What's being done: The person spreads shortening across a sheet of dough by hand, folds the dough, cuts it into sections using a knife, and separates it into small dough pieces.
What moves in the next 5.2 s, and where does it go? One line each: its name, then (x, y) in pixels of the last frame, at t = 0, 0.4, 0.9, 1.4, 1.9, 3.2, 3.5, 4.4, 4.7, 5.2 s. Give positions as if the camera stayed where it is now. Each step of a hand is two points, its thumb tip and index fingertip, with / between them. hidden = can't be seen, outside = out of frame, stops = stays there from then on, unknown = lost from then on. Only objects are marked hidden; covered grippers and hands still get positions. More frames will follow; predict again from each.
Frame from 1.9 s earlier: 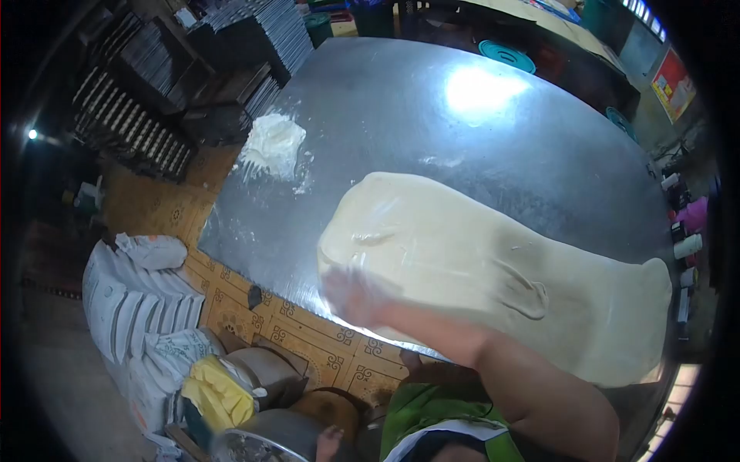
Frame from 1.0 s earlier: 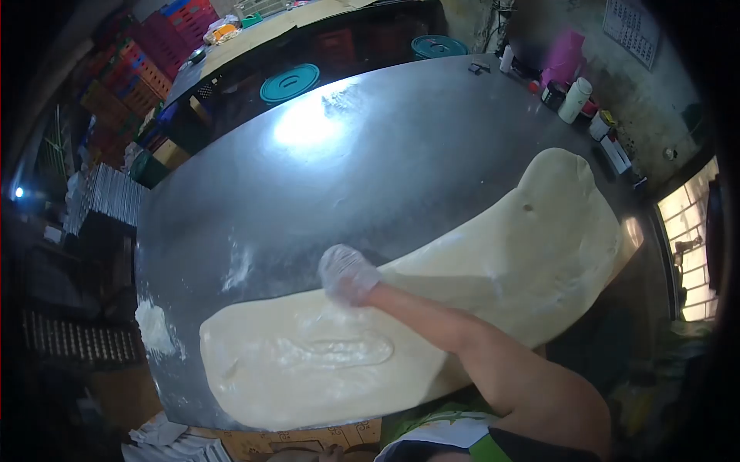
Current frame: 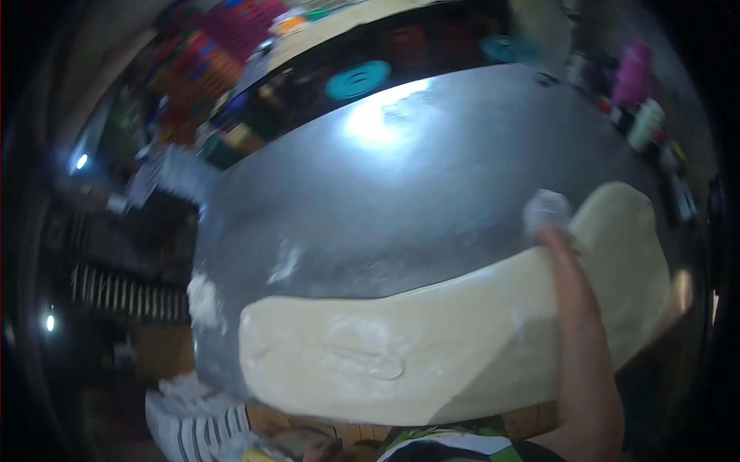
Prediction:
large dough sheet: (462, 341) (462, 341) (462, 341) (462, 341) (462, 341) (508, 333) (537, 340) (609, 296) (599, 296) (598, 309)
left hand: (330, 452)/(334, 443) (319, 430)/(322, 430) (216, 391)/(215, 388) (219, 374)/(218, 374) (221, 374)/(216, 373) (310, 380)/(302, 356) (309, 367)/(303, 353) (651, 256)/(655, 238) (646, 216)/(649, 202) (651, 266)/(649, 265)
right hand: (534, 211)/(535, 214) (401, 277)/(402, 270) (270, 313)/(269, 299) (179, 318)/(178, 311) (228, 333)/(234, 332) outside (530, 443)/(533, 438) (676, 280)/(673, 278) (670, 267)/(669, 266) (661, 314)/(661, 306)

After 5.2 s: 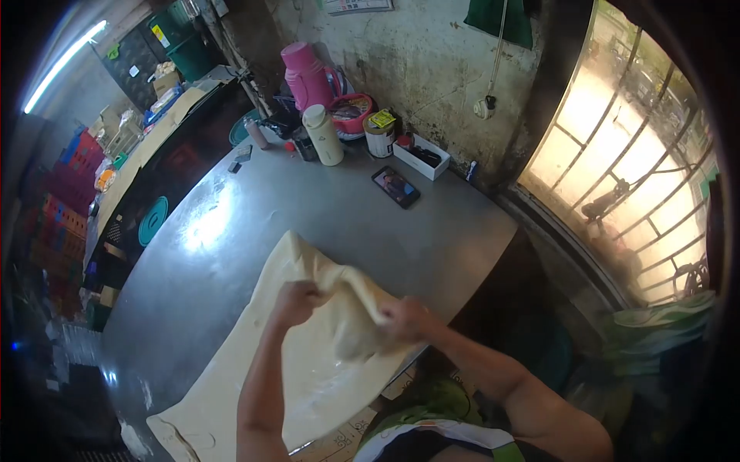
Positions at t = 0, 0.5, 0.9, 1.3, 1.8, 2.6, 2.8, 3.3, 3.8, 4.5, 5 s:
large dough sheet: (289, 358) (265, 370) (265, 366) (271, 376) stops
black smartphone: (395, 187) (395, 187) (395, 187) (389, 182) (391, 186) (395, 185) (413, 151) (428, 141) stops
left hand: (316, 298)/(317, 297) (283, 408)/(268, 382) (300, 341)/(279, 313) unknown
right hand: (377, 328)/(383, 316) (353, 357)/(353, 327) (364, 345)/(359, 319) (383, 195)/(396, 173) (383, 192)/(394, 174) (380, 182)/(398, 165) (394, 149)/(419, 139) (411, 134)/(437, 139) (445, 156)/(457, 150) (500, 173)/(507, 175) (572, 279)/(563, 283)

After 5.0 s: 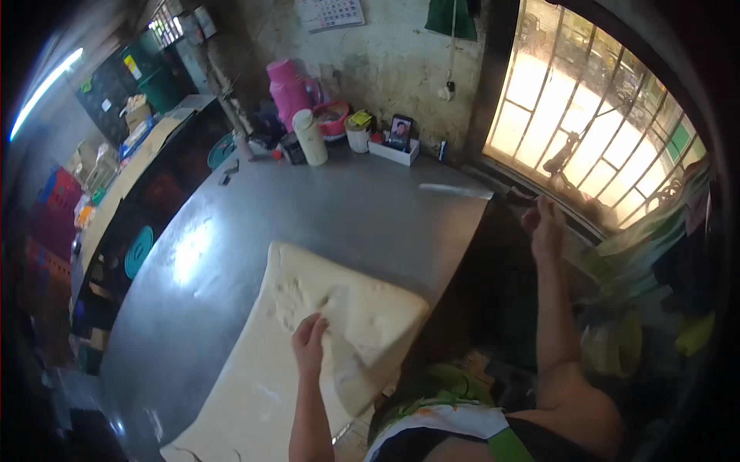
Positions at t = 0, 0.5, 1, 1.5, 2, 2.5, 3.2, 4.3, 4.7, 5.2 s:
black-handled knife: (491, 194) (360, 383) (319, 446) outside outside (254, 417) (272, 388) (417, 414) (355, 392) (251, 345)
left hand: (320, 323)/(318, 314) (303, 398)/(311, 390) (292, 459)/(299, 453) outside outside (232, 408)/(238, 404) outside/(258, 461) outside outside unknown
right hand: (545, 196)/(538, 202) (421, 396)/(419, 397) (374, 461)/(370, 455) (231, 408)/(231, 380) (244, 325)/(248, 290) (290, 398)/(294, 372) (280, 416)/(262, 395) (425, 439)/(418, 423) (356, 422)/(347, 403) (256, 371)/(242, 353)

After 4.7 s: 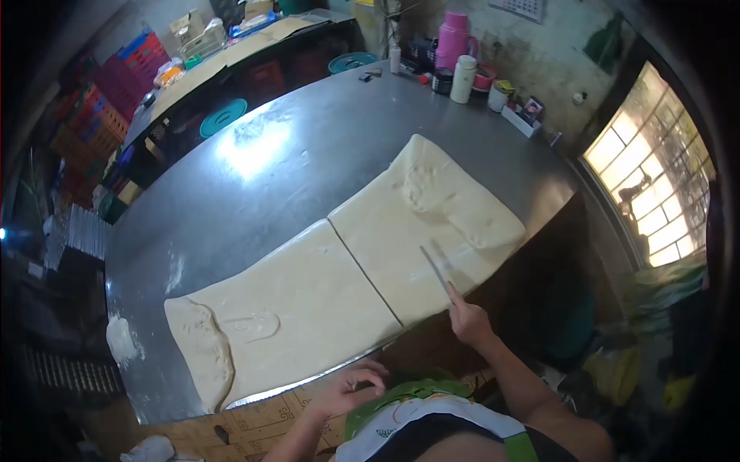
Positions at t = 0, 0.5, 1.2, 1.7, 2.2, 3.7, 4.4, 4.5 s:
black-handled knife: (446, 286) (349, 216) (456, 362) (388, 226) (398, 255) (473, 210) stops
long dough strip: hidden hidden hidden hidden (385, 264) (389, 272) (357, 295) (344, 276)
left hand: (378, 397)/(383, 392) outside outside outside outside (361, 223)/(356, 219) (237, 277)/(217, 266) (226, 266)/(211, 247)
right hand: (454, 305)/(454, 282) (357, 234)/(348, 213) (469, 383)/(459, 362) (390, 246)/(382, 223) (408, 274)/(398, 253) (440, 307)/(443, 287) (434, 297)/(431, 277) (432, 298)/(431, 274)

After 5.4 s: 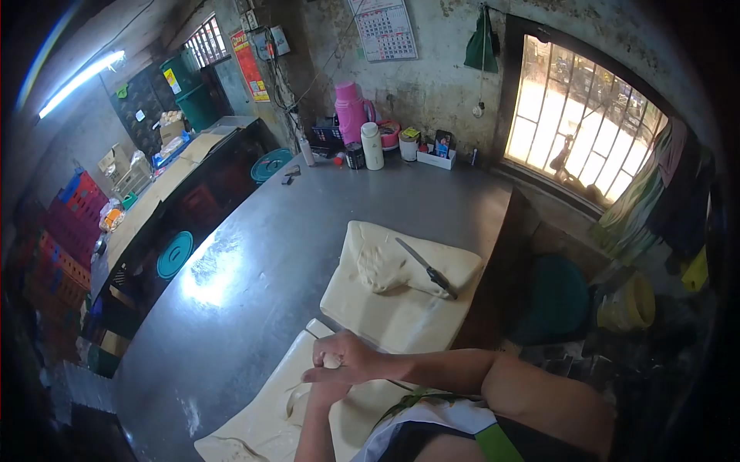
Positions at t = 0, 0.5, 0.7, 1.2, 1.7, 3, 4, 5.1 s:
long dough strip: (324, 370) (305, 350) (310, 349) (294, 358) (301, 368) (293, 362) (304, 364) (307, 369)
small dough piece: hidden hidden hidden (271, 307) (255, 333) stops
small dough piece: hidden hidden hidden hidden (302, 312) (284, 310) stops
left hand: (347, 364)/(341, 348) (304, 331)/(297, 324) (320, 337)/(315, 332) (296, 332)/(277, 313) (316, 360)/(300, 346) (293, 340)/(291, 338) (310, 365)/(307, 358) (322, 362)/(317, 351)
right hand: (313, 375)/(307, 360) (302, 342)/(293, 326) (307, 343)/(304, 327) (303, 358)/(288, 346) (307, 347)/(304, 329) (290, 337)/(288, 326) (292, 354)/(291, 341) (307, 334)/(306, 319)

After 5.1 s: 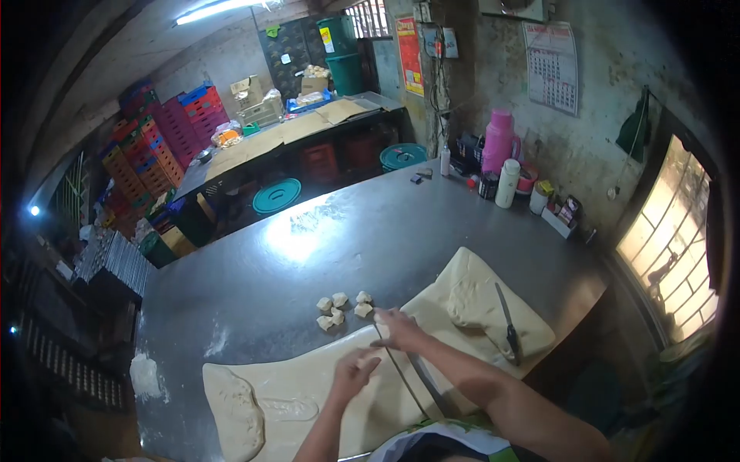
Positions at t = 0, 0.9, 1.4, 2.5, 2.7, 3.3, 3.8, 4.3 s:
long dough strip: (362, 364) (370, 351) (344, 342) (362, 341) (369, 360) (355, 345) (361, 343) hidden
left hand: (380, 365)/(383, 353) (374, 358)/(377, 347) (352, 345)/(356, 332) (363, 354)/(369, 348) (383, 362)/(392, 353) (367, 346)/(367, 334) (361, 340)/(358, 328) (387, 372)/(382, 372)
right hand: (378, 332)/(384, 318) (367, 337)/(373, 327) (342, 353)/(341, 332) (360, 344)/(362, 327) (385, 329)/(390, 318) (357, 352)/(356, 335) (359, 352)/(358, 335) (372, 338)/(377, 328)

